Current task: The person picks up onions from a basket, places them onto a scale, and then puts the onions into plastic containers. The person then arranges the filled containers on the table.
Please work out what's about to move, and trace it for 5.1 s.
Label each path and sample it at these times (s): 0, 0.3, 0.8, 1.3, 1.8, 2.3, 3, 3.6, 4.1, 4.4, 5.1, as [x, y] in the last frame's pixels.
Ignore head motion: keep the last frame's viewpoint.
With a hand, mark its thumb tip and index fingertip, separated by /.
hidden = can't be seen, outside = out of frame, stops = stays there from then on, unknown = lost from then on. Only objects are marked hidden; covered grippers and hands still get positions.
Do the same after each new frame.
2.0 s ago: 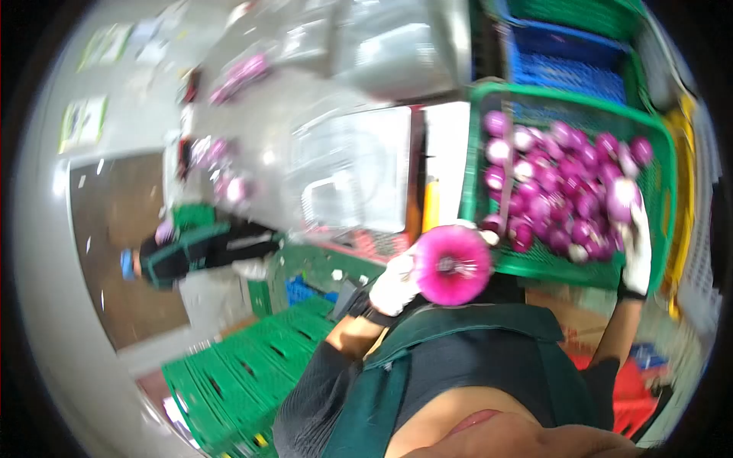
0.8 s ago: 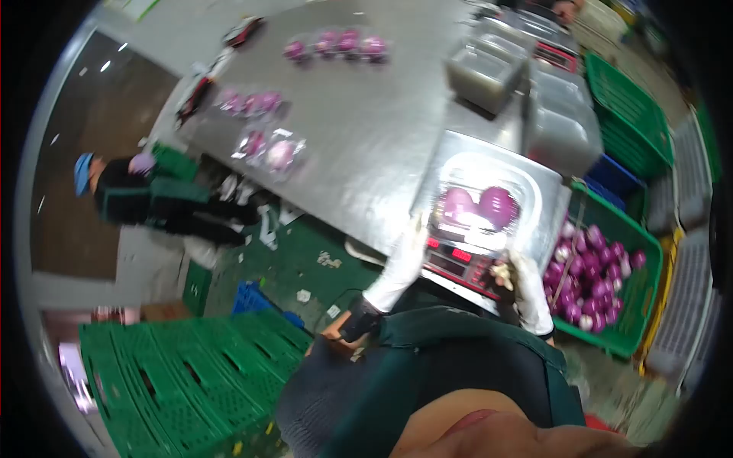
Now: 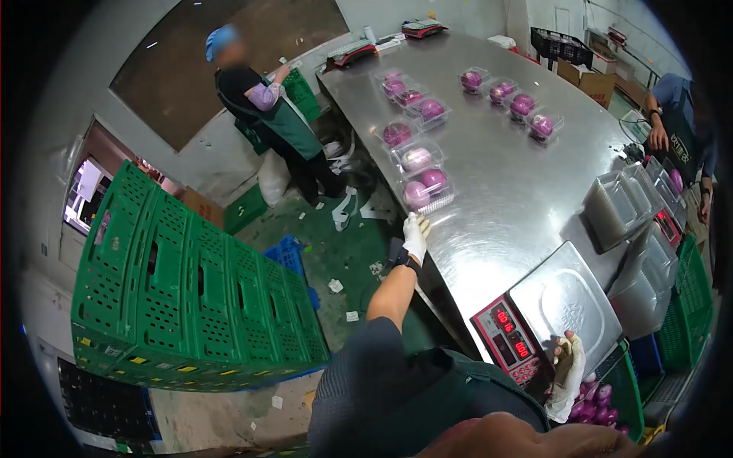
clear plastic clamshell container: hidden hidden hidden [651, 262] [587, 281] [554, 302] [556, 309] stops
left hand: [415, 209]/[422, 210] [551, 206]/[557, 208] [640, 295]/[640, 291] [648, 278]/[645, 275] [561, 328]/[558, 320] [525, 364]/[535, 334] [560, 386]/[565, 377] [594, 420]/[587, 437] [598, 412]/[594, 423] [594, 404]/[591, 415] [605, 407]/[595, 412]
right hand: [579, 341]/[569, 334] [589, 355]/[583, 346] [609, 409]/[607, 401] [603, 406]/[599, 398] [591, 399]/[588, 393] [584, 394]/[582, 388] [589, 399]/[586, 392] outside [602, 417]/[599, 423] [595, 403]/[595, 418] [606, 416]/[607, 403]

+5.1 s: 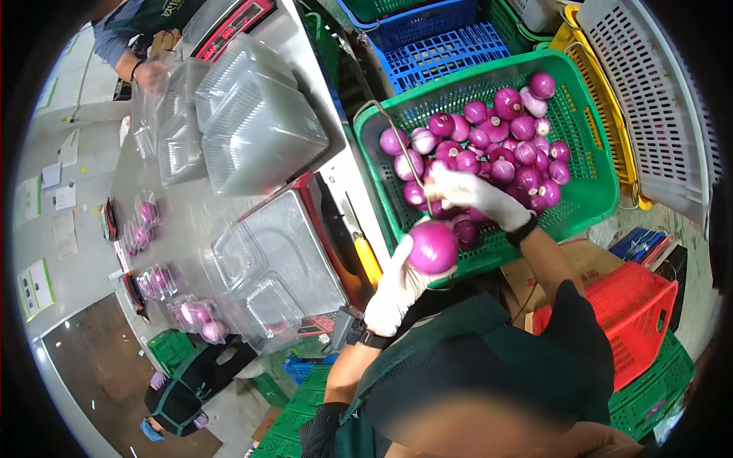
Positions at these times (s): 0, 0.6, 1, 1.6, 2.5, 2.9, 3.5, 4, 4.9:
clear plastic clamshell container: [254, 289] [254, 289] [254, 289] [254, 289] [254, 289] [254, 289] [255, 320] [214, 349] [205, 339]
purple onion: [432, 247] [411, 299] [300, 389] [231, 360] [240, 348] [249, 338] [237, 341] [213, 366] [206, 349]
pale purple onion: hidden [440, 144] [360, 282] [246, 332] [250, 314] [262, 315] [258, 325] [206, 348] [196, 333]
left hand: [405, 236]/[427, 222] [381, 295]/[419, 269] [283, 415]/[290, 351] [226, 364]/[196, 342] [247, 361]/[222, 349] [213, 329]/[203, 307] [251, 346]/[260, 341] [232, 364]/[238, 363] [180, 327]/[169, 323]
right hand: [445, 203]/[429, 186] [440, 155]/[441, 134] [379, 299]/[369, 226] [258, 337]/[243, 317] [243, 336]/[232, 304] [273, 308]/[269, 293] [297, 327]/[307, 334] [221, 329]/[229, 336] [212, 329]/[219, 313]

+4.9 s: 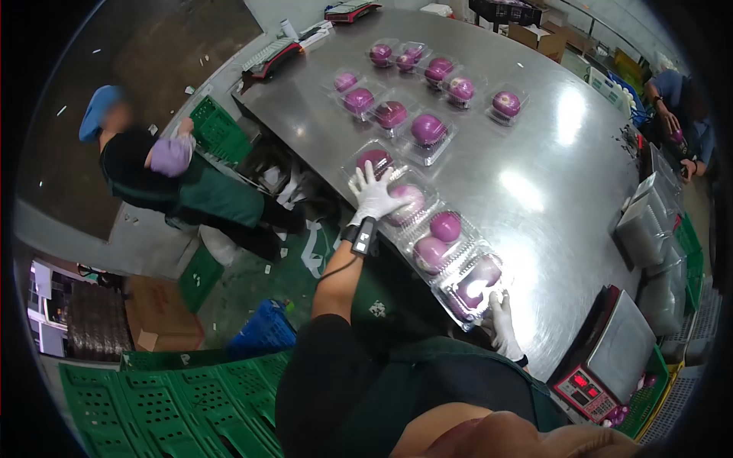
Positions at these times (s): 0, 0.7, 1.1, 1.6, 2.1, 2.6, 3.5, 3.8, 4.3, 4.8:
clear container with a pale onion: [404, 203] [312, 123] [312, 123] hidden hidden hidden hidden hidden hidden hidden
clear container with a dark onion: [373, 164] [293, 109] [293, 109] hidden hidden hidden hidden hidden hidden hidden
clear plastic clamshell container: [474, 286] [351, 142] [408, 239] hidden hidden hidden hidden hidden hidden hidden
purple onion: [466, 298] [343, 150] [395, 247] hidden hidden hidden hidden hidden hidden hidden
pale purple onion: [486, 271] [353, 128] [420, 222] hidden hidden hidden hidden hidden hidden hidden
clear plastic clamshell container: hidden hidden hidden hidden [666, 303] [648, 331] [626, 351] stops
purple onion: hidden hidden hidden hidden hidden hidden [622, 410] [593, 426] [602, 438] [595, 437]
purple onion: hidden hidden hidden hidden hidden hidden [602, 395] [600, 394] [615, 423] [609, 418]
left hand: [413, 202]/[389, 168] [356, 145]/[356, 137] [552, 334]/[559, 330] [681, 358]/[683, 345] [677, 322]/[672, 314] [644, 368]/[648, 368] [648, 411]/[644, 408] [625, 415]/[621, 421] [638, 426]/[629, 424] [633, 408]/[626, 412]
right hand: [494, 293]/[501, 288] [404, 205]/[414, 207] [484, 407]/[486, 397] outside outside/[590, 454] [621, 428]/[619, 428] [614, 403]/[615, 399] [613, 403]/[613, 400] [635, 394]/[632, 394] [627, 370]/[631, 376]

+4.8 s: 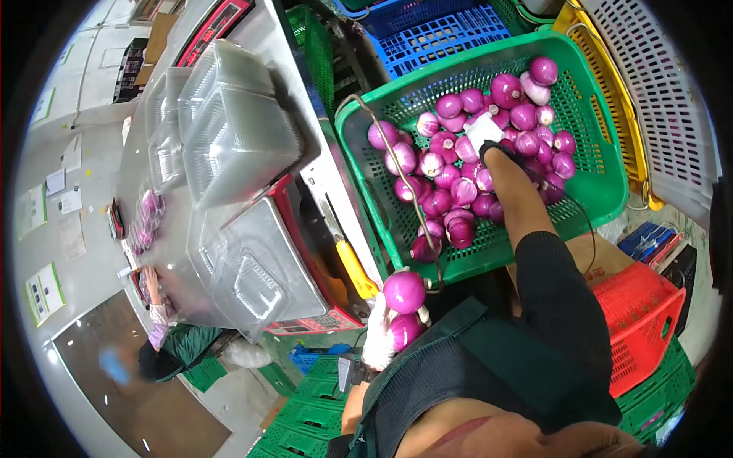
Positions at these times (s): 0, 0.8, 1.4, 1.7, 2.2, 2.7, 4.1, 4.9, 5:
clear plastic clamshell container: [246, 277] [246, 277] [246, 277] [254, 283] [227, 312] [194, 311] stops
purple onion: [404, 332] [249, 314] [249, 302] [249, 302] [222, 330] hidden hidden hidden hidden
purple onion: [404, 291] [225, 279] [239, 272] [239, 272] [215, 303] hidden hidden hidden hidden
purple onion: [478, 124] [253, 294] [262, 288] [262, 288] [229, 318] hidden hidden hidden hidden
dark purple onion: hidden hidden hidden hidden hidden hidden [452, 229] [432, 300] [433, 305]
purple onion: hidden hidden hidden hidden hidden hidden hidden [468, 179] [454, 213]
left hand: [375, 290]/[410, 276] [210, 327]/[191, 307] [176, 316]/[184, 300] [226, 320]/[221, 307] [216, 349]/[218, 352] [193, 319]/[201, 308] [299, 361]/[299, 352] [423, 270]/[444, 275] [427, 260]/[452, 271]
right hand: [465, 123]/[493, 112] [247, 337]/[217, 315] [292, 293]/[303, 295] [275, 295]/[291, 306] [228, 348]/[232, 329] [315, 309]/[320, 292] [449, 244]/[460, 224] [470, 196]/[475, 170] [461, 241]/[465, 199]

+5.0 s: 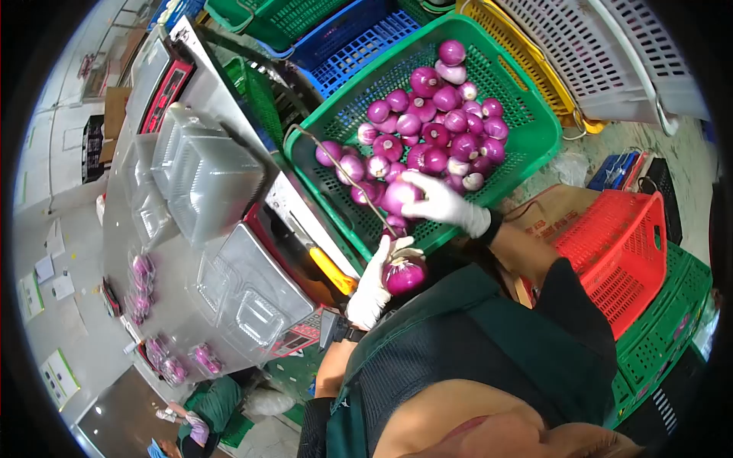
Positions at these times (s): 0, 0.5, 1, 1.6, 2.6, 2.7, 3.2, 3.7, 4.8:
clear plastic clamshell container: [244, 307] [244, 307] [244, 307] [244, 307] [244, 307] [244, 307] [244, 307] [252, 320] [212, 357]
dark purple onion: [404, 278] [388, 293] [389, 305] [382, 319] [237, 374] [240, 367] [234, 372] [232, 371] hidden
purple onion: [402, 197] [380, 255] [377, 272] [369, 284] [223, 315] [232, 308] [245, 301] [244, 300] hidden
small pale onion: hidden hidden hidden [480, 155] [262, 297] [260, 307] [270, 310] [270, 310] hidden
left hand: [383, 238]/[410, 242] [353, 258]/[394, 249] [349, 271]/[374, 248] [342, 287]/[365, 260] [220, 361]/[198, 339] [228, 351]/[205, 336] [188, 401]/[187, 389] [217, 376]/[209, 364] [209, 366]/[214, 352]
right hand: [407, 212]/[401, 178] [478, 147]/[479, 147] [487, 129]/[500, 116] [473, 153]/[484, 154] [254, 351]/[236, 328] [247, 353]/[238, 338] [301, 287]/[303, 281] [267, 318]/[283, 323] [326, 301]/[323, 291]

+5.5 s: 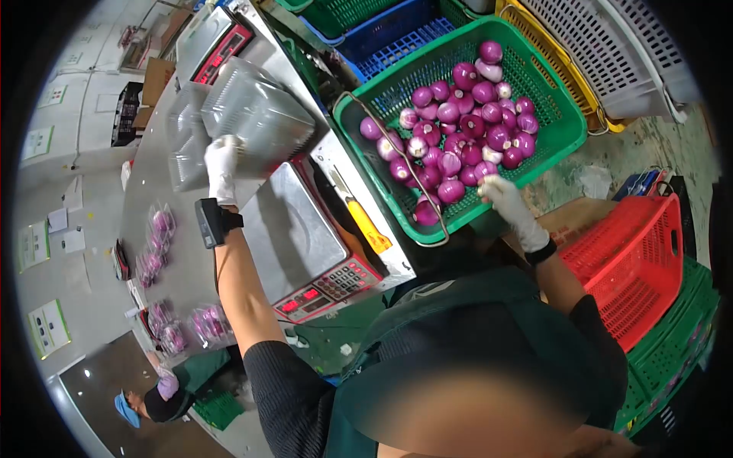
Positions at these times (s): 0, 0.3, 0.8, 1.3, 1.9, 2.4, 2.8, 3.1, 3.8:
clear plastic clamshell container: [254, 114] [199, 227] [270, 248] [270, 248] [270, 248] [270, 248] [270, 248] [266, 259] [236, 303]
purple onion: hidden hidden [428, 182] [427, 172] [377, 215] [250, 280] [240, 295] stops
light purple onion: hidden hidden hidden hidden [435, 116] [257, 254] [265, 263] stops
left hand: [231, 136]/[238, 141] [208, 266]/[209, 263] [354, 268]/[349, 249] [404, 160]/[422, 157] [366, 221]/[361, 185] [270, 286]/[236, 265] [191, 316]/[194, 303] [216, 301]/[221, 282] [230, 358]/[226, 353]
right hand: [484, 187]/[480, 187] [489, 169]/[486, 172] [420, 182]/[420, 174] [445, 137]/[440, 135] [445, 99]/[428, 106] [268, 270]/[237, 246] [313, 227]/[323, 232] [291, 235]/[307, 267] [307, 214]/[309, 222]

